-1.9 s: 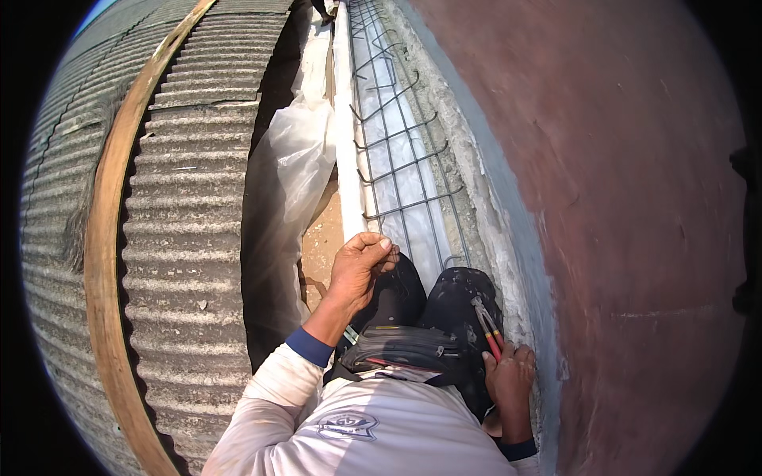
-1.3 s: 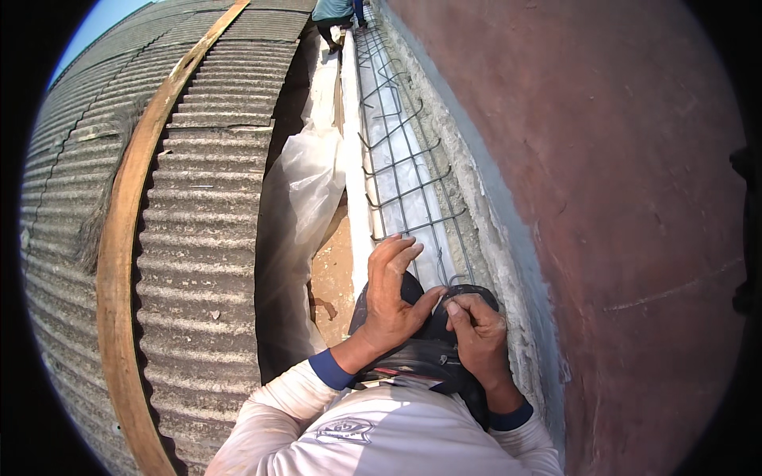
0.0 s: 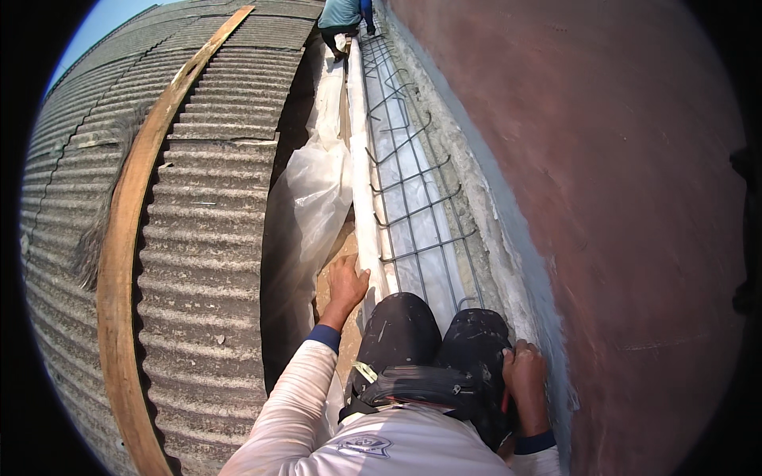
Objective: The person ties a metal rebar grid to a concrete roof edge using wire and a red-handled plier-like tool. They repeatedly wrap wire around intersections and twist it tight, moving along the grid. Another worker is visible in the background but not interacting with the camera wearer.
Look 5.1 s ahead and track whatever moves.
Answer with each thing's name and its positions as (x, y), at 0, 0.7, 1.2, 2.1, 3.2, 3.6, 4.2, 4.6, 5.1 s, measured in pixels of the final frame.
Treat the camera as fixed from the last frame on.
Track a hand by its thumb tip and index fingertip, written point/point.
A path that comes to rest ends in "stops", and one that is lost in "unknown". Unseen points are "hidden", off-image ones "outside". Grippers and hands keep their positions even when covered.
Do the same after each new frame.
short rebar with bent ends: (461, 306) (461, 306) (461, 306) (453, 345) (433, 329) (453, 350) (394, 332) (387, 318) (402, 309)
left hand: (371, 269)/(359, 253) (388, 283)/(356, 263) (381, 285)/(351, 264) (377, 282)/(350, 261) (428, 354)/(438, 339) (427, 359)/(417, 355) (343, 325)/(345, 322) (293, 304)/(296, 295) (320, 305)/(316, 301)
right hand: (509, 351)/(515, 352) (511, 404)/(516, 408) (513, 372)/(515, 376) (453, 314)/(456, 310) (416, 344)/(422, 337) (419, 360)/(413, 352) (450, 300)/(465, 289) (458, 297)/(461, 311) (478, 283)/(485, 296)

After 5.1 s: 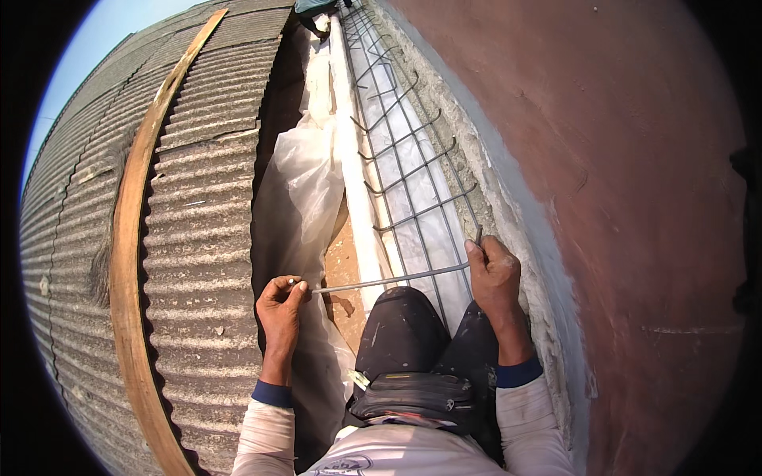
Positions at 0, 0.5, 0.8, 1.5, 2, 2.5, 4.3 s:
short rebar with bent ends: (387, 281) (387, 306) (389, 312) (396, 330) (432, 263) (437, 243) (433, 253)
left hand: (305, 285)/(302, 281) (293, 274)/(292, 273) (292, 267)/(294, 262) (350, 250)/(352, 241) (403, 291)/(410, 282) (391, 274)/(388, 268) (383, 275)/(385, 272)
right hand: (472, 244)/(482, 258) (484, 298)/(495, 314) (495, 322)/(501, 332) (448, 401)/(448, 401) (374, 300)/(390, 299) (374, 264)/(385, 263) (463, 234)/(460, 243)

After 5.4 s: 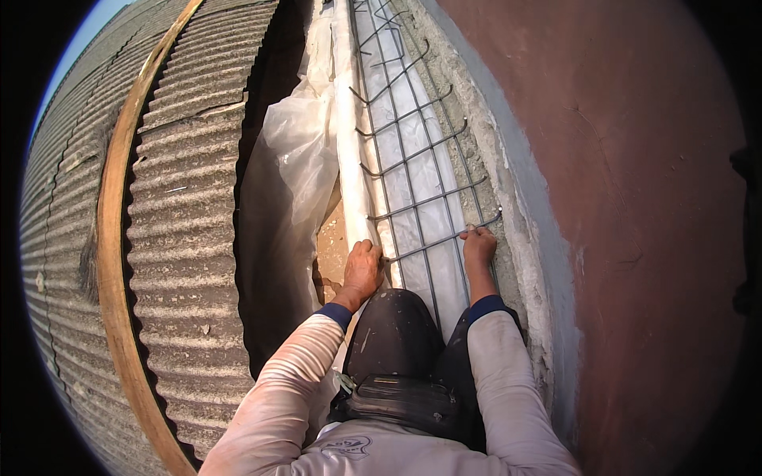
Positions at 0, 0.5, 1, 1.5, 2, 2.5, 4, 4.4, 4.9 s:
short rebar with bent ends: (436, 244) (434, 245) (435, 243) (437, 251) (438, 251) (439, 250) (450, 266) (442, 263) (446, 259)
thin tie wire: hidden hidden hidden hidden hidden hidden (517, 326) (507, 304) (499, 294)
left hand: (379, 265)/(379, 256) (380, 270)/(379, 262) (376, 263)/(376, 256) (380, 272)/(378, 265) (379, 272)/(380, 264) (386, 267)/(380, 257) (451, 267)/(452, 267) (448, 262)/(448, 264) (455, 262)/(454, 264)
right hand: (470, 225)/(465, 234) (468, 226)/(464, 236) (468, 227)/(465, 237) (470, 235)/(467, 244) (471, 236)/(468, 248) (471, 234)/(468, 244) (509, 326)/(508, 328) (500, 303)/(500, 304) (504, 297)/(497, 291)

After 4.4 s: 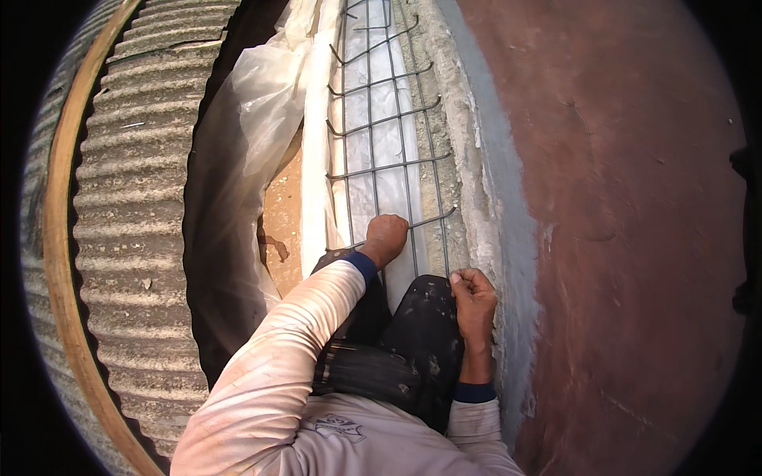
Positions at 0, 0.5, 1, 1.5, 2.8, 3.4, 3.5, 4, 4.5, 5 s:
thin tie wire: (460, 277) (450, 268) (439, 250) (425, 236) (416, 229) hidden hidden hidden hidden (408, 226)
left hand: (398, 232)/(398, 234) (405, 233)/(403, 235) (400, 226)/(400, 228) (400, 230)/(401, 223) (394, 219)/(406, 216) (399, 222)/(396, 219) (396, 230)/(393, 226) (386, 233)/(386, 234) (397, 234)/(391, 231) (398, 225)/(397, 229)
right hand: (453, 276)/(452, 277) (455, 271)/(448, 264) (443, 256)/(439, 248) (435, 244)/(430, 239) (427, 234)/(421, 232) (434, 234)/(432, 235) (432, 230)/(430, 232) (424, 228)/(424, 228) (420, 233)/(419, 235) (416, 224)/(414, 227)

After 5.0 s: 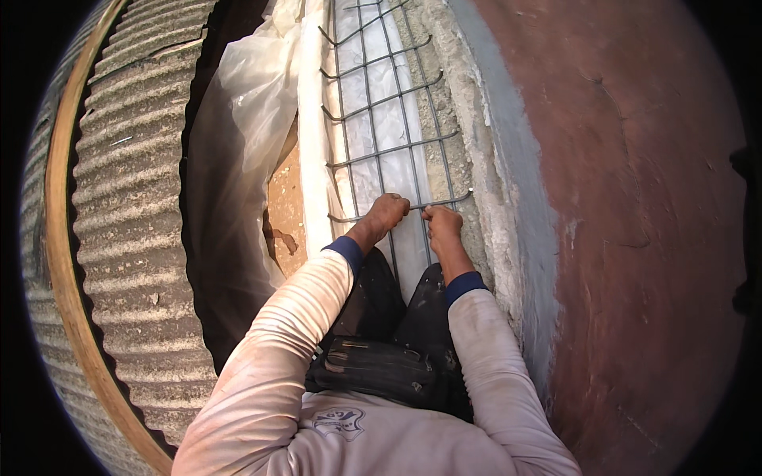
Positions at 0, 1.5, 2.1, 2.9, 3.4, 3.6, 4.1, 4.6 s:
left hand: (407, 209)/(406, 213) (418, 191)/(412, 188) (415, 197)/(409, 195) (411, 198)/(410, 201) (410, 201)/(413, 199) (410, 200)/(412, 197) (410, 200)/(411, 199) (410, 201)/(409, 203)
right hand: (426, 206)/(424, 210) (422, 200)/(428, 212) (422, 201)/(426, 214) (433, 213)/(431, 218) (421, 211)/(423, 217) (417, 211)/(421, 217) (427, 214)/(426, 213) (412, 214)/(429, 212)

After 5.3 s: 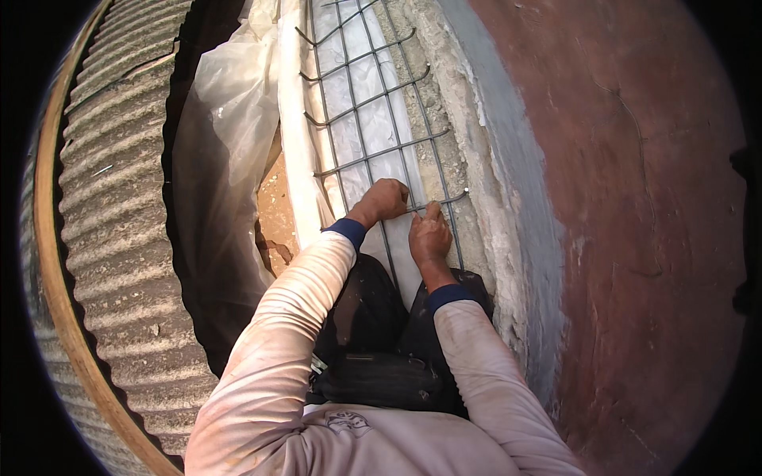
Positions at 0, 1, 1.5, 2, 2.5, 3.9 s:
red-handled pliers: hidden hidden hidden (484, 394) hidden (524, 311)
left hand: (400, 205)/(401, 205) (414, 201)/(409, 200) (418, 207)/(416, 193) (427, 204)/(417, 189) (422, 209)/(416, 194) (336, 227)/(329, 217)
right hand: (417, 214)/(426, 208) (420, 214)/(418, 202) (426, 208)/(429, 198) (423, 196)/(422, 197) (433, 209)/(438, 211) (499, 327)/(491, 316)

